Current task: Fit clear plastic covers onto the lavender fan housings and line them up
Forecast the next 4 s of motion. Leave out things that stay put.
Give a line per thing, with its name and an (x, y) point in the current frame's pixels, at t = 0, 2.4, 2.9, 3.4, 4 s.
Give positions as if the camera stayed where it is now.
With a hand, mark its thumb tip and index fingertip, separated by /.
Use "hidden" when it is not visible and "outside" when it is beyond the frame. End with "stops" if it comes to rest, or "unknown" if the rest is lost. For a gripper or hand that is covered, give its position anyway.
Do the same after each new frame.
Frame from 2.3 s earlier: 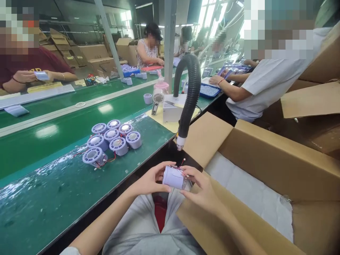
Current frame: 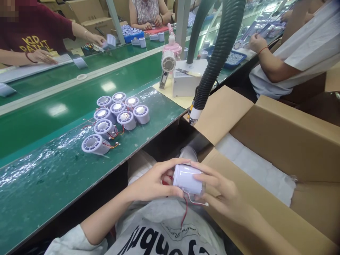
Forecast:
lavender fan housing: (188, 179) (136, 66) stops
clear plastic cover: (191, 180) (136, 68) stops
lavender fan housing: (141, 114) (173, 144) (172, 181) (177, 170) (181, 173)
clear plastic cover: hidden (224, 165) (188, 158) (189, 170) (189, 175)
left hand: (187, 198)/(192, 163) (172, 146)/(172, 139) (180, 161)/(182, 171) (186, 177)/(183, 162) (183, 187)/(185, 159)
right hand: (199, 190)/(193, 174) (229, 166)/(217, 156) (189, 172)/(176, 157) (188, 174)/(188, 183) (193, 185)/(187, 172)

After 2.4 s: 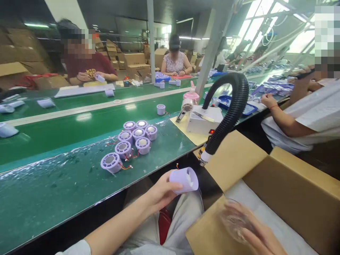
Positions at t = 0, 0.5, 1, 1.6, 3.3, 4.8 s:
lavender fan housing: (183, 181) (176, 224) (182, 213) (186, 219) (188, 202) (189, 230)
clear plastic cover: (235, 222) (195, 201) (195, 216) (195, 222) (196, 201) (196, 232)
left hand: (183, 183)/(182, 174) (186, 202)/(187, 215) (191, 224)/(189, 203) (187, 237)/(192, 201) (188, 227)/(197, 186) outside/(197, 212)
right hand: (242, 225)/(228, 207) (194, 218)/(183, 195) (193, 220)/(193, 233) (198, 237)/(193, 218) (203, 218)/(203, 203) (205, 212)/(196, 227)

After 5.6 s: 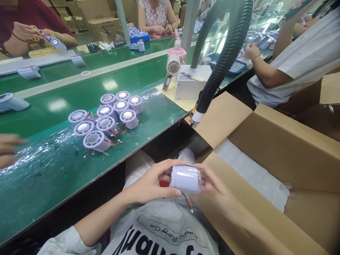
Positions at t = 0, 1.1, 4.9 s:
lavender fan housing: (185, 178) (187, 190) (134, 77)
clear plastic cover: (190, 179) (190, 190) (134, 79)
lavender fan housing: (121, 108) (121, 108) (110, 86)
left hand: (183, 197)/(188, 165) (176, 205)/(188, 170) (121, 75)/(126, 83)
right hand: (202, 183)/(188, 169) (192, 203)/(188, 178) (208, 160)/(198, 150)

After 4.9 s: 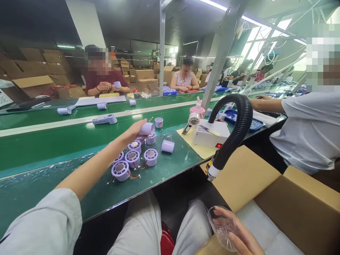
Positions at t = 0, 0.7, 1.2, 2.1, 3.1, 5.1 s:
lavender fan housing: (147, 129) (190, 226) (194, 228) (199, 234) (201, 243) hidden
clear plastic cover: (223, 228) (211, 237) (208, 232) (208, 238) (209, 247) hidden
left hand: (157, 125)/(158, 128) (197, 224)/(198, 221) (195, 254)/(202, 216) outside/(206, 218) outside/(207, 226) unknown
right hand: (229, 228)/(216, 209) (201, 247)/(203, 249) (219, 224)/(216, 239) outside/(207, 229) (215, 226)/outside unknown

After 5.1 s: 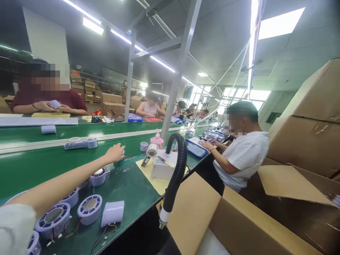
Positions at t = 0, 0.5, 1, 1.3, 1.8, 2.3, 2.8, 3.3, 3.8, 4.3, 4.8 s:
lavender fan housing: (113, 213) (123, 205) outside outside outside outside outside outside outside (161, 238) outside
clear plastic cover: hidden hidden hidden outside outside outside outside outside outside (166, 245) outside

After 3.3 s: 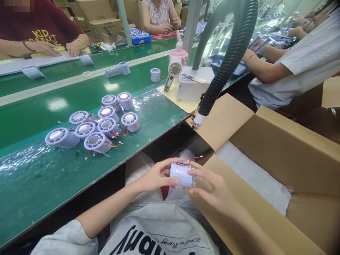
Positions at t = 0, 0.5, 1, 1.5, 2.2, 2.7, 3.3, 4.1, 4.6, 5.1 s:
lavender fan housing: (181, 175) (183, 179) (186, 138) (183, 148) (186, 174) (185, 178) (186, 178) (183, 146) (185, 176) (188, 180)
clear plastic cover: (189, 176) (192, 180) (196, 139) (195, 149) (198, 176) (195, 180) (194, 180) (193, 147) (197, 177) (195, 180)
left hand: (181, 184)/(184, 161) (181, 196)/(188, 163) (194, 131)/(193, 129) (187, 155)/(189, 135) (183, 192)/(196, 161) (181, 199)/(194, 165) (180, 197)/(191, 159) (187, 149)/(190, 133) (188, 191)/(194, 162) (187, 197)/(194, 161)
right hand: (191, 187)/(187, 173) (193, 191)/(191, 172) (197, 143)/(198, 135) (194, 159)/(197, 146) (200, 187)/(198, 167) (203, 175)/(196, 171) (203, 165)/(193, 176) (198, 140)/(187, 145) (202, 160)/(196, 193) (199, 191)/(196, 169)

